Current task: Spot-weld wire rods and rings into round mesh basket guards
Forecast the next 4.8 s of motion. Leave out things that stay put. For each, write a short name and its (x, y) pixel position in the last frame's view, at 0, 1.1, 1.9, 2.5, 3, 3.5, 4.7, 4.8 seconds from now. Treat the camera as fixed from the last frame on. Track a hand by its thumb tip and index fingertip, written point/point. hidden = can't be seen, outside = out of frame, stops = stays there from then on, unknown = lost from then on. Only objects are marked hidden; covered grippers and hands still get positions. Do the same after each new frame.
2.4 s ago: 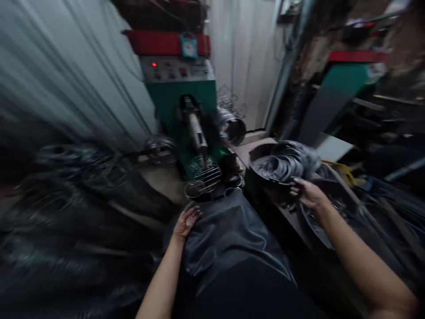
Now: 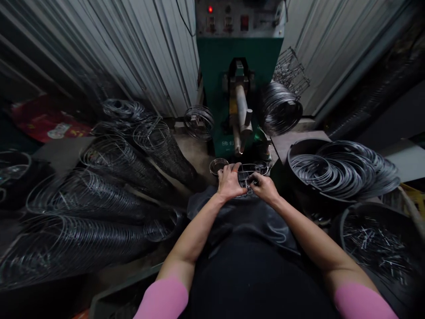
round wire mesh basket: (249, 180) (240, 174) (241, 165) (238, 161) (238, 160) (236, 161) (242, 179) (241, 179)
left hand: (245, 189)/(241, 164) (238, 178)/(234, 155) (238, 165)/(231, 145) (237, 158)/(230, 140) (237, 158)/(231, 140) (226, 163)/(212, 145) (240, 188)/(235, 162) (240, 188)/(235, 162)
right hand: (252, 184)/(248, 182) (243, 177)/(238, 176) (245, 164)/(239, 161) (261, 195)/(262, 192) (263, 205)/(263, 204) (272, 190)/(272, 189) (247, 184)/(243, 182) (247, 185)/(242, 182)

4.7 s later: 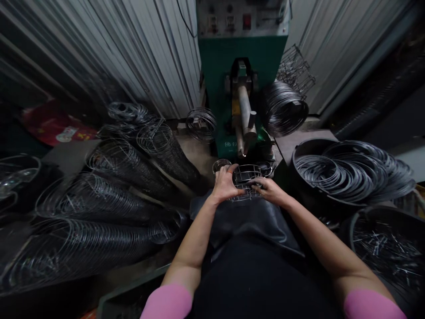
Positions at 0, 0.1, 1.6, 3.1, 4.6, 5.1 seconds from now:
round wire mesh basket: (246, 182) (245, 182) (243, 165) (239, 170) (248, 179) (246, 179)
right hand: (251, 188)/(246, 186) (251, 189)/(246, 186) (250, 165)/(248, 159) (274, 194)/(276, 193) (253, 185)/(248, 182) (249, 184)/(242, 181)

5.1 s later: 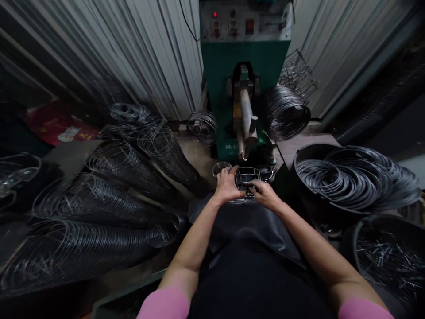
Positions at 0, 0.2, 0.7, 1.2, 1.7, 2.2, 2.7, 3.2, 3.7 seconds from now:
round wire mesh basket: (246, 183) (246, 183) (243, 178) (243, 174) (243, 167) (243, 170) stops
left hand: (243, 192)/(239, 167) (243, 191)/(238, 166) (242, 185)/(238, 161) (243, 175)/(238, 154) (242, 166)/(235, 147) (242, 167)/(235, 149) (243, 177)/(237, 155) (238, 152)/(233, 158) (222, 160)/(223, 157)
right hand: (249, 189)/(242, 185) (249, 191)/(242, 185) (248, 184)/(241, 182) (249, 174)/(243, 172) (262, 182)/(259, 182) (271, 205)/(267, 207) (272, 208)/(269, 213) (252, 155)/(251, 157) (250, 151)/(252, 154)

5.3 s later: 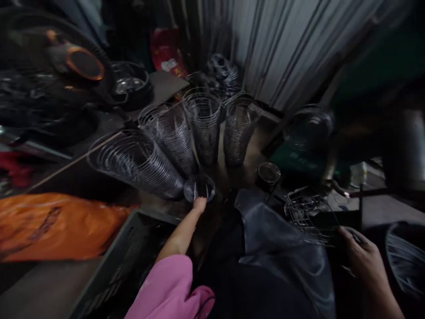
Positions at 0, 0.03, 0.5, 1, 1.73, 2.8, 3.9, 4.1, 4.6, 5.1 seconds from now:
round wire mesh basket: (309, 215) (311, 216) (292, 255) (296, 259) (292, 255) (294, 254) (305, 258) (300, 255) (292, 251) (291, 251)
thin wire ring: (199, 189) (199, 189) (291, 261) (292, 263) (288, 255) (292, 256) hidden hidden hidden hidden
large wire ring: hidden hidden hidden hidden outside hidden (314, 263) (301, 258) (292, 253) (290, 254)
left hand: (209, 202)/(207, 201) (209, 202)/(208, 200) (281, 220)/(283, 208) (283, 232)/(277, 214) (280, 230)/(277, 219) (279, 229)/(275, 215) (278, 257)/(290, 223) (274, 250)/(283, 225) (276, 231)/(277, 221) (267, 248)/(271, 224)
right hand: (337, 229)/(334, 231) (339, 230)/(336, 232) (334, 264)/(327, 268) outside outside unknown

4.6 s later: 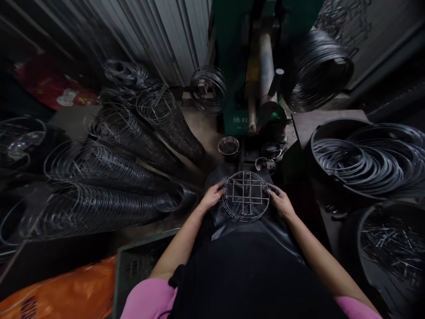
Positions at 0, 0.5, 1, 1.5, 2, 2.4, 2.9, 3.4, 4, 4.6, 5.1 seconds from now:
small wire ring: hidden hidden hidden hidden hidden hidden hidden hidden hidden (217, 95) (232, 123)
left hand: (226, 189)/(228, 181) (225, 205)/(226, 186) (236, 218)/(223, 185) (217, 195)/(215, 179) (227, 189)/(226, 180) (228, 190)/(231, 180) (228, 219)/(229, 184) (235, 219)/(226, 183) (234, 109)/(213, 101) (233, 108)/(221, 103) unknown
right hand: (267, 190)/(265, 185) (265, 198)/(264, 188) (265, 199)/(264, 188) (266, 198)/(265, 187) (270, 195)/(269, 187) (267, 192)/(265, 186) (267, 196)/(265, 186) (266, 197)/(264, 187) (268, 196)/(265, 187) stops

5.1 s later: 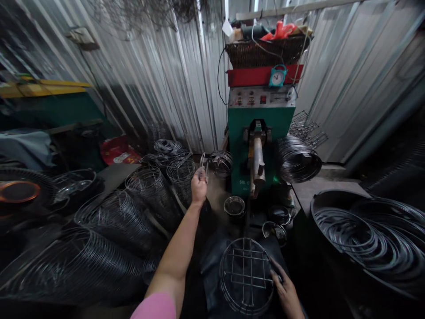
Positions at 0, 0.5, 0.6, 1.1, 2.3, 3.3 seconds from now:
small wire ring: (233, 189) (249, 229) (247, 236) (245, 262) (245, 271) (245, 270)
right hand: (272, 271)/(268, 260) (276, 255)/(273, 245) (274, 255)/(271, 246) (270, 269)/(269, 252) (259, 296)/(268, 263) (283, 250)/(284, 247)

